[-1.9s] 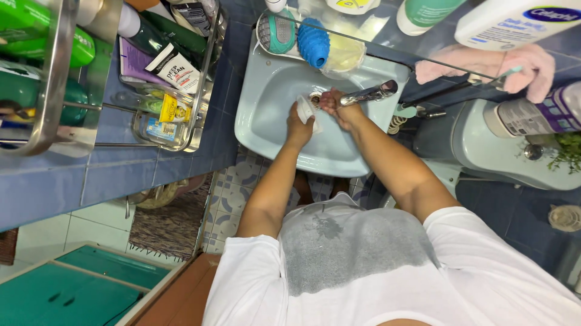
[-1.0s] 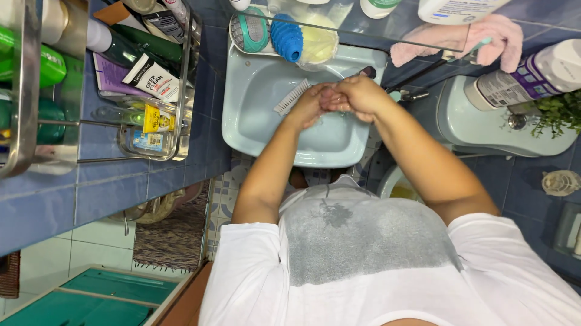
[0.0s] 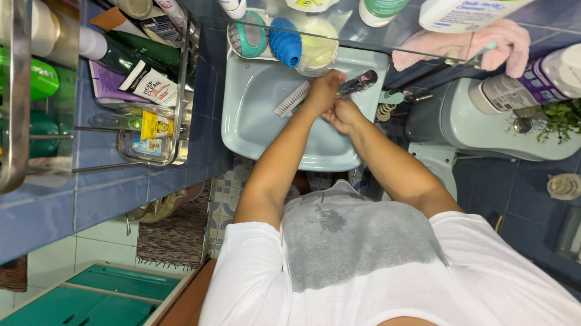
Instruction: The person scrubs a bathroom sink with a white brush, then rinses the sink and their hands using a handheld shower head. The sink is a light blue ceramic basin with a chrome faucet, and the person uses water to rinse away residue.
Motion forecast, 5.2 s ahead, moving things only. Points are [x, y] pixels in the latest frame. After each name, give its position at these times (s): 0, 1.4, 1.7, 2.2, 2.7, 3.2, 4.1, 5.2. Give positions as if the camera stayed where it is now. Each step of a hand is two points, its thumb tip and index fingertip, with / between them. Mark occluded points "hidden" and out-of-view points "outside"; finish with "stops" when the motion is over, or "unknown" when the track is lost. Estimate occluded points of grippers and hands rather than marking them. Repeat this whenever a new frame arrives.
left hand: [337, 78]/[343, 77] [366, 141]/[356, 126] [345, 141]/[332, 125] [347, 140]/[344, 120] [369, 169]/[352, 146] [309, 178]/[292, 149] [328, 173]/[320, 152] [235, 113]/[246, 86]
right hand: [328, 95]/[321, 96] [333, 92]/[324, 94] [333, 79]/[322, 87] [343, 125]/[342, 133] [332, 80]/[323, 89] [312, 112]/[306, 120] [340, 80]/[334, 85] [306, 80]/[296, 85]

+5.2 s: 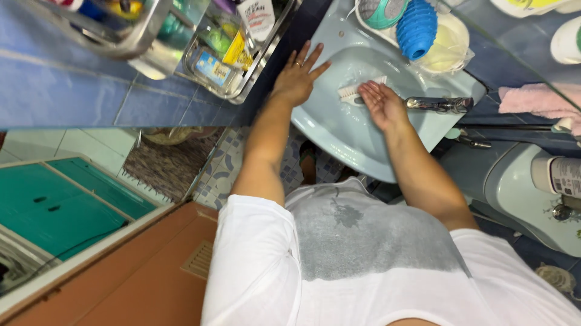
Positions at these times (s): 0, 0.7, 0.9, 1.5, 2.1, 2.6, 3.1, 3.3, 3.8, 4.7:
chrome handheld shower head: [478, 143] [478, 143] [478, 143] [478, 143] [478, 143] [478, 143] [478, 143] [475, 140] [479, 146] [480, 170]
left hand: [304, 81]/[328, 61] [334, 83]/[348, 69] [350, 86]/[353, 87] [394, 114]/[398, 113] [399, 112]/[404, 112] [420, 141]/[415, 140] [445, 161]/[469, 154] [441, 161]/[464, 153] [439, 157]/[462, 150] [433, 176]/[439, 164]
right hand: [382, 84]/[369, 84] [399, 63]/[390, 55] [396, 85]/[386, 80] [425, 119]/[454, 102] [416, 123]/[444, 101] [433, 141]/[455, 130] [451, 135]/[446, 137] [456, 130]/[446, 131] [458, 140]/[458, 138] [442, 174]/[443, 159]

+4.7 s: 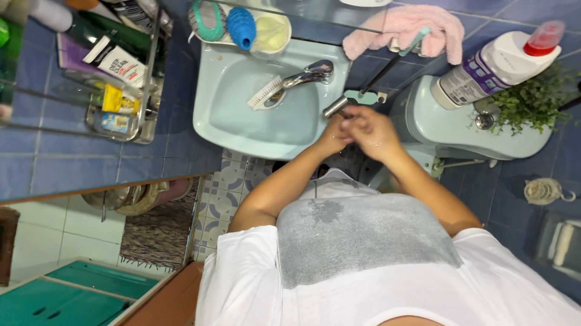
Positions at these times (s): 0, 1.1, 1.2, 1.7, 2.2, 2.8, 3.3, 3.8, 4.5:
chrome handheld shower head: [340, 108] [320, 98] [314, 93] [314, 89] [310, 84] [305, 77] [310, 71] [315, 66] [315, 65]
left hand: [359, 131]/[359, 118] [301, 91]/[293, 74] [302, 84]/[300, 72] [312, 85]/[315, 79] [298, 81]/[295, 74] [312, 81]/[308, 76] [306, 76]/[309, 63] [329, 61]/[319, 58] [317, 69]/[312, 69]
right hand: [349, 126]/[346, 112] [333, 96]/[333, 112] [330, 92]/[328, 108] [331, 90]/[329, 107] [330, 91]/[327, 107] [327, 88]/[325, 104] [335, 86]/[330, 102] stops

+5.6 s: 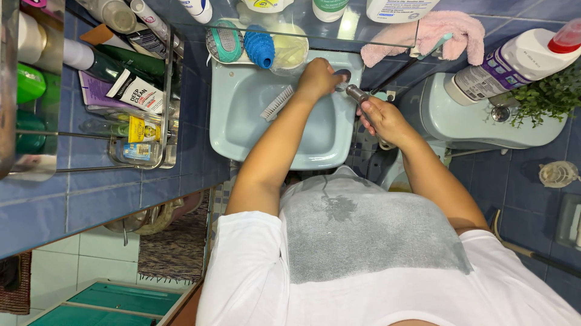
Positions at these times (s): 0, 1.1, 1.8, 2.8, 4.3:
chrome handheld shower head: [360, 97] [368, 82] [360, 81] [351, 98] [386, 127]
left hand: [344, 79]/[331, 79] [298, 89]/[316, 64] [269, 76]/[275, 70] [294, 102]/[295, 76] [380, 127]/[369, 97]
right hand: [364, 102]/[360, 114] [373, 85]/[367, 100] [363, 86]/[360, 100] [356, 102]/[353, 114] [393, 132]/[392, 143]

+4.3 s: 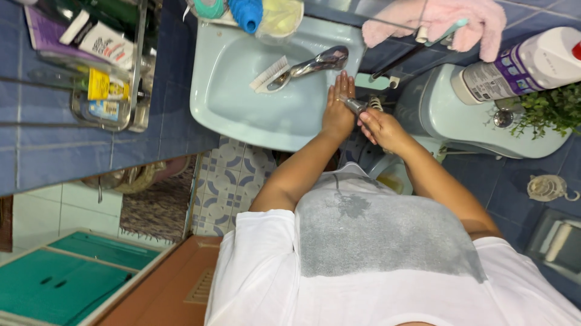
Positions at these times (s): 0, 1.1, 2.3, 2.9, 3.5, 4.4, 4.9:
chrome handheld shower head: [357, 109] [322, 129] [306, 149] [282, 163] [271, 155] [244, 114] [250, 116]
left hand: [356, 111]/[349, 77] [323, 130]/[314, 118] [283, 144]/[281, 136] [287, 142]/[249, 151] [222, 117]/[186, 127] [223, 103]/[213, 80] [241, 98]/[259, 102]
right hand: [363, 114]/[361, 126] [331, 135]/[335, 145] [310, 153]/[321, 161] [287, 172]/[295, 172] [277, 160]/[284, 166] [250, 121]/[258, 130] [254, 123]/[265, 129]

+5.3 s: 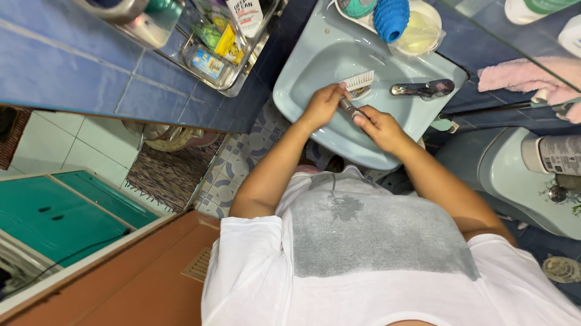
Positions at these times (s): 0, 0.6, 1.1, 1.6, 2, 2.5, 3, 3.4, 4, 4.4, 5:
chrome handheld shower head: [350, 110] [358, 84] [361, 79] [362, 75] [376, 76] [386, 82] [375, 84] [360, 97] [353, 112] [355, 110] [364, 134]
left hand: [341, 88]/[346, 99] [327, 58]/[314, 23] [320, 66]/[318, 30] [336, 27]/outside [368, 27]/[362, 10] [377, 71]/[382, 59] [327, 66]/[336, 41] [315, 81]/[328, 66] [336, 122]/[330, 107] [329, 108]/[325, 86] [341, 109]/[346, 102]
right hand: [355, 119]/[355, 115] [358, 98]/[361, 94] [360, 93]/[365, 90] [362, 88]/[366, 84] [375, 88]/[376, 88] [384, 93]/[384, 95] [374, 97]/[377, 97] [362, 110]/[363, 107] [357, 122]/[357, 121] [359, 120]/[358, 117] [366, 142]/[365, 146]

